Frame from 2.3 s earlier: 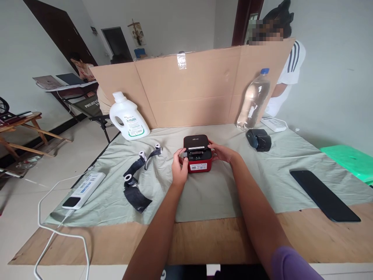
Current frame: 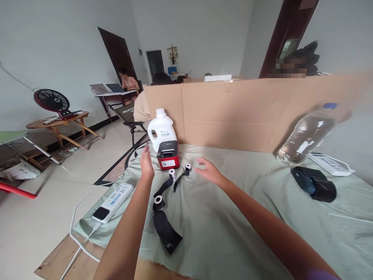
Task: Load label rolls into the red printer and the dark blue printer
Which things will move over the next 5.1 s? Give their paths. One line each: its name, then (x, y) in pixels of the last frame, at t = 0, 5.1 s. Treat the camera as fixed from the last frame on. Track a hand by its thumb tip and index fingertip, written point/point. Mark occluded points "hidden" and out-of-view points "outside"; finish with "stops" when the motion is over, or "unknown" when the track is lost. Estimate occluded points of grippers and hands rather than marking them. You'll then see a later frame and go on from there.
left hand: (150, 151)/(149, 145) outside

